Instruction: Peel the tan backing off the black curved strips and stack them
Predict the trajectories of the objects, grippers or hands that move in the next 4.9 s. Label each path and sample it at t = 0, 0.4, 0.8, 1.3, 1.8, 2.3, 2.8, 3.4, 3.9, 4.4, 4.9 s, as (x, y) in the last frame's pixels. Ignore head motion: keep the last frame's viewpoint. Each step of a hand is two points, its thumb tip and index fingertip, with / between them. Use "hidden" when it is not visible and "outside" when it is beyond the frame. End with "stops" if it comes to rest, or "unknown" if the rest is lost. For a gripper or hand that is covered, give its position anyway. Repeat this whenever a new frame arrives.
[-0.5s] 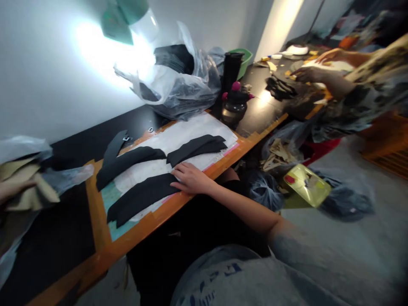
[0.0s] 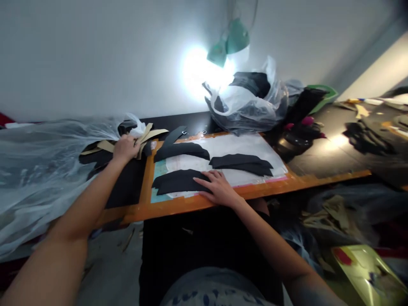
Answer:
black curved adhesive strip: hidden hidden (168, 163) (182, 185) (220, 219) (208, 229) (174, 236) (169, 218) (175, 219) (183, 224) (188, 193)
tan backing paper: hidden hidden hidden hidden (227, 224) (236, 222) (267, 204) (251, 198) (245, 204) (236, 222) (225, 243)
black curved fabric panel: (180, 184) (183, 188) (191, 188) (191, 188) (191, 188) (191, 188) (191, 188) (221, 161) (214, 173) (235, 164) (232, 162)
left hand: (142, 143)/(135, 140) (151, 154)/(148, 151) (173, 172)/(179, 165) (209, 203)/(217, 197) (230, 250)/(242, 251) (190, 235)/(199, 241) (158, 224)/(160, 223) (152, 207)/(151, 206) (157, 205)/(154, 203) (159, 204)/(156, 202) (160, 199)/(157, 198)
right hand: (200, 191)/(195, 179) (207, 191)/(200, 184) (207, 188)/(205, 189) (219, 198)/(217, 198) (238, 240)/(239, 243) (250, 208)/(242, 213) (265, 173)/(269, 175) (244, 167)/(250, 170) (238, 173)/(238, 171) (246, 172)/(252, 169) (210, 218)/(212, 217)

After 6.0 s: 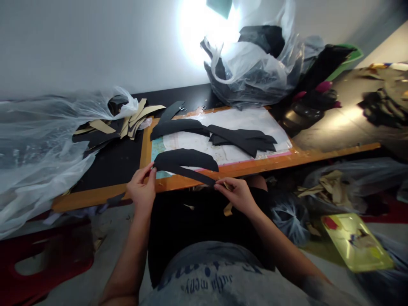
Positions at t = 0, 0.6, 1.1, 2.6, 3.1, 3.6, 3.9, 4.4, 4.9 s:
black curved adhesive strip: (185, 172) (189, 155) (185, 145) (184, 147) (186, 148) (188, 149) (188, 154) (191, 155) (194, 156)
tan backing paper: (228, 208) (232, 195) (226, 182) (222, 184) (224, 190) (234, 190) (237, 197) hidden hidden
left hand: (155, 168)/(153, 162) (165, 162)/(165, 159) (166, 159)/(166, 156) (206, 169)/(208, 165) (200, 158)/(201, 160) (205, 164)/(209, 164) (208, 172)/(215, 166) (196, 166)/(201, 147) (191, 169)/(198, 155)
right hand: (215, 184)/(215, 186) (218, 170)/(222, 175) (215, 163)/(221, 171) (212, 162)/(215, 168) (214, 165)/(219, 173) (231, 168)/(237, 173) (227, 174)/(230, 179) (206, 199)/(199, 187) (207, 161)/(209, 158)

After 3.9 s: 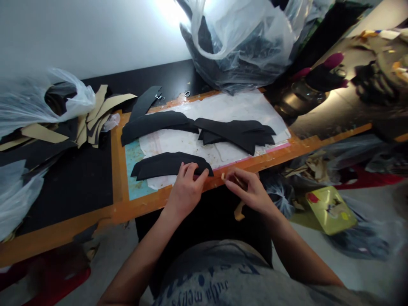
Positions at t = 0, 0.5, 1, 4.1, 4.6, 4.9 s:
black curved adhesive strip: (172, 169) (179, 170) (182, 170) (349, 95) (351, 102) (351, 102)
black curved fabric panel: (171, 159) (168, 159) (174, 159) (349, 95) (351, 102) (351, 102)
left hand: (201, 180)/(208, 171) (185, 176)/(190, 153) (180, 181)/(187, 165) unknown
right hand: (224, 183)/(228, 187) (202, 205)/(192, 192) (199, 170)/(200, 164) (349, 106)/(361, 102) (325, 124)/(319, 120) (227, 170)/(223, 170)

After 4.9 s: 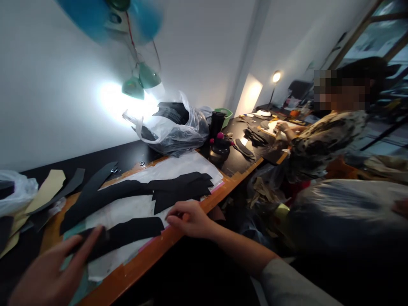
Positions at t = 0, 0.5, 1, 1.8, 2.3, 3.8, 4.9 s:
black curved adhesive strip: hidden (83, 286) (128, 249) (132, 277) (125, 261) (146, 236) (144, 247)
tan backing paper: hidden hidden hidden hidden (128, 255) (148, 232) (152, 241)
right hand: (165, 220)/(166, 222) (147, 252)/(150, 240) (151, 247)/(154, 246) (148, 262)/(160, 261) (164, 237)/(172, 245) (205, 194)/(210, 197) (174, 217)/(178, 220)

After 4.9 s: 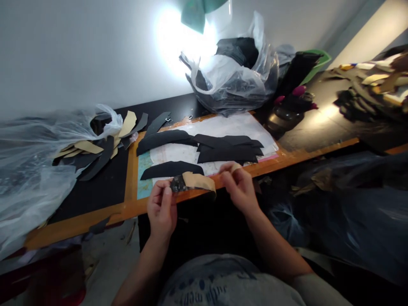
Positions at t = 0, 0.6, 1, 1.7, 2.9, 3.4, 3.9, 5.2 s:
black curved adhesive strip: (193, 183) (175, 178) (134, 176) (187, 183) (190, 188) (192, 196) (195, 203) (183, 172)
tan backing paper: (199, 181) (219, 169) (260, 180) hidden hidden hidden hidden hidden
left hand: (168, 186)/(170, 187) (146, 188)/(148, 186) (108, 191)/(112, 194) (187, 199)/(173, 195) (184, 198)/(180, 196) unknown
right hand: (223, 168)/(224, 173) (234, 160)/(238, 172) (274, 163)/(278, 164) (186, 195)/(204, 189) (199, 187)/(204, 188) (212, 206)/(212, 209) (212, 199)/(224, 188) (212, 182)/(215, 172)

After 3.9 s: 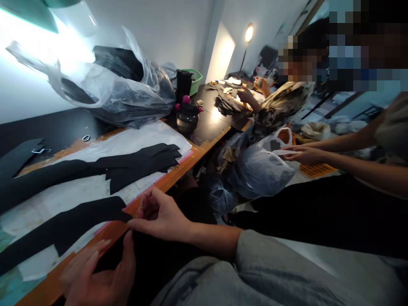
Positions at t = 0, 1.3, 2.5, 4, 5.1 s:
black curved adhesive strip: (115, 247) (80, 219) (71, 224) (81, 224) (80, 218)
left hand: (133, 235)/(101, 251) (17, 253)/(19, 255) (7, 266)/(2, 285) (95, 243)/(79, 216) outside
right hand: (120, 235)/(142, 208) (130, 207)/(130, 195) (111, 200)/(113, 187) (100, 233)/(85, 216) (148, 172)/(140, 160)

